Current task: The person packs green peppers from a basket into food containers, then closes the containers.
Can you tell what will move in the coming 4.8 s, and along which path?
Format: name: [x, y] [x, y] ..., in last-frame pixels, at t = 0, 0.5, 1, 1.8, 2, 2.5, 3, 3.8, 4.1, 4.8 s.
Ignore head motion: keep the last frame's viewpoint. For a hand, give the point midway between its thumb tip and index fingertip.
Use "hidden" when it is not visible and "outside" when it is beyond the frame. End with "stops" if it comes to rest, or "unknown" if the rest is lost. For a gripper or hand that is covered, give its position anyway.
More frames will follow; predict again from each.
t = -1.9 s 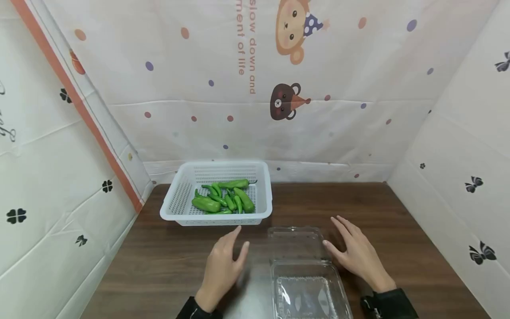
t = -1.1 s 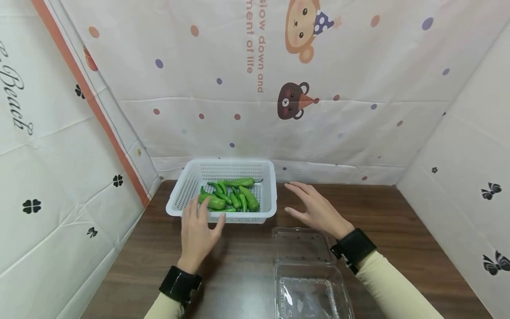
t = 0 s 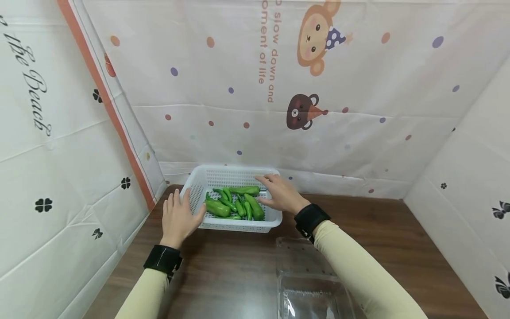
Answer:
left hand: [195, 199] [193, 203] [191, 208] [190, 208] [189, 207] [189, 207] [189, 206] [189, 204] [190, 203] [211, 204]
right hand: [257, 189] [249, 186] [244, 188] [238, 189] [238, 190] [241, 193] [243, 195] [243, 194] [243, 189] [251, 190]

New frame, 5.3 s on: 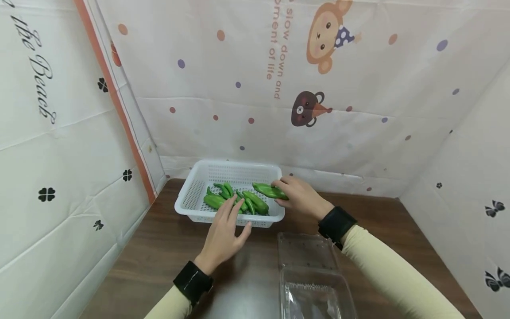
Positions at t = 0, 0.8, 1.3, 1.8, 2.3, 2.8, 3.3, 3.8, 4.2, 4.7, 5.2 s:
large green pepper: [270, 191] [293, 206] [300, 217] [303, 229] [312, 252] [314, 270] [308, 281] [305, 285] [305, 282] [303, 276] [302, 276]
left hand: [247, 213] [272, 237] [288, 269] [290, 282] stops
right hand: [275, 196] [298, 211] [306, 222] [310, 235] [317, 259] [320, 278] [315, 288] [311, 292] [310, 292] [313, 285] [312, 284]

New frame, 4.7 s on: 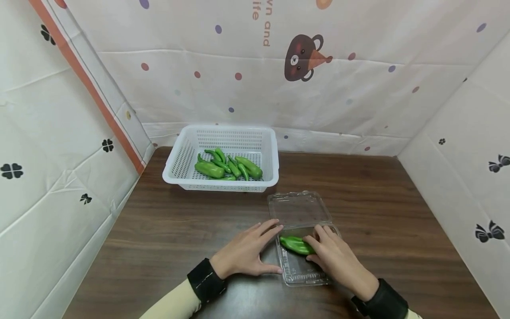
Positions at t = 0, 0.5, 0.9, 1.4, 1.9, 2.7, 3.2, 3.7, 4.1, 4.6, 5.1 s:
left hand: [284, 250] [284, 250] [284, 248] [280, 236] [248, 203] [188, 182] [187, 176] [186, 174] [187, 173] [186, 176] [185, 177]
right hand: [308, 254] [308, 253] [308, 253] [308, 251] [303, 240] [273, 188] [245, 164] [231, 156] [223, 156] [217, 159] [215, 162]

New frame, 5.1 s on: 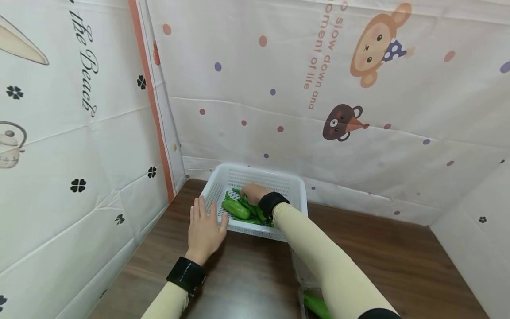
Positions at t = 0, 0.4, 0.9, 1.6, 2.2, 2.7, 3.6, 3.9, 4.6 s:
pair of slender green peppers: [241, 194] [241, 195] [239, 194] [238, 193] [237, 190] [240, 190] [248, 194] [249, 195] [259, 195]
right hand: [246, 198] [247, 201] [244, 203] [242, 200] [240, 197] [246, 200] [261, 206] [258, 204] [267, 205]

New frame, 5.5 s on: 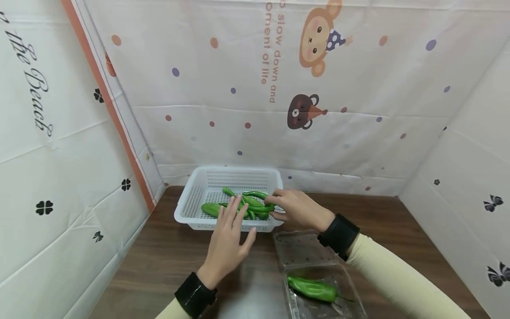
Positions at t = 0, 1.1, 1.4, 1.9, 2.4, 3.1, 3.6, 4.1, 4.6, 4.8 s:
pair of slender green peppers: [258, 202] [296, 231] [305, 238] [314, 253] [317, 274] [317, 283] [318, 292] [319, 296] [317, 296] [317, 299]
left hand: [252, 218] [286, 238] [291, 243] [296, 252] [299, 259] [307, 280] [306, 293] stops
right hand: [269, 212] [308, 246] [319, 255] [329, 271] [334, 291] [336, 300] [335, 306] [333, 306] [328, 304] [328, 307]

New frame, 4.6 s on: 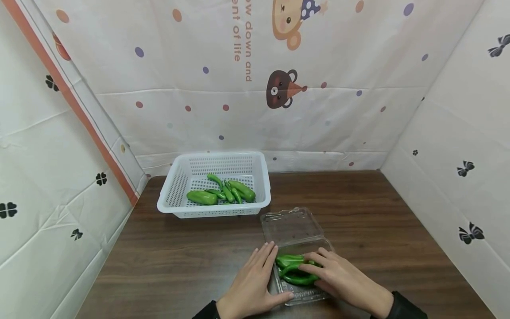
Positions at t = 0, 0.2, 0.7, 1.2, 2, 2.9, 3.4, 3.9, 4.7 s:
pair of slender green peppers: [299, 275] [299, 278] [300, 280] [301, 281] [302, 287] stops
right hand: [309, 282] [309, 284] [310, 285] [310, 286] [290, 269] [236, 203] [219, 184] [213, 178] [206, 176]

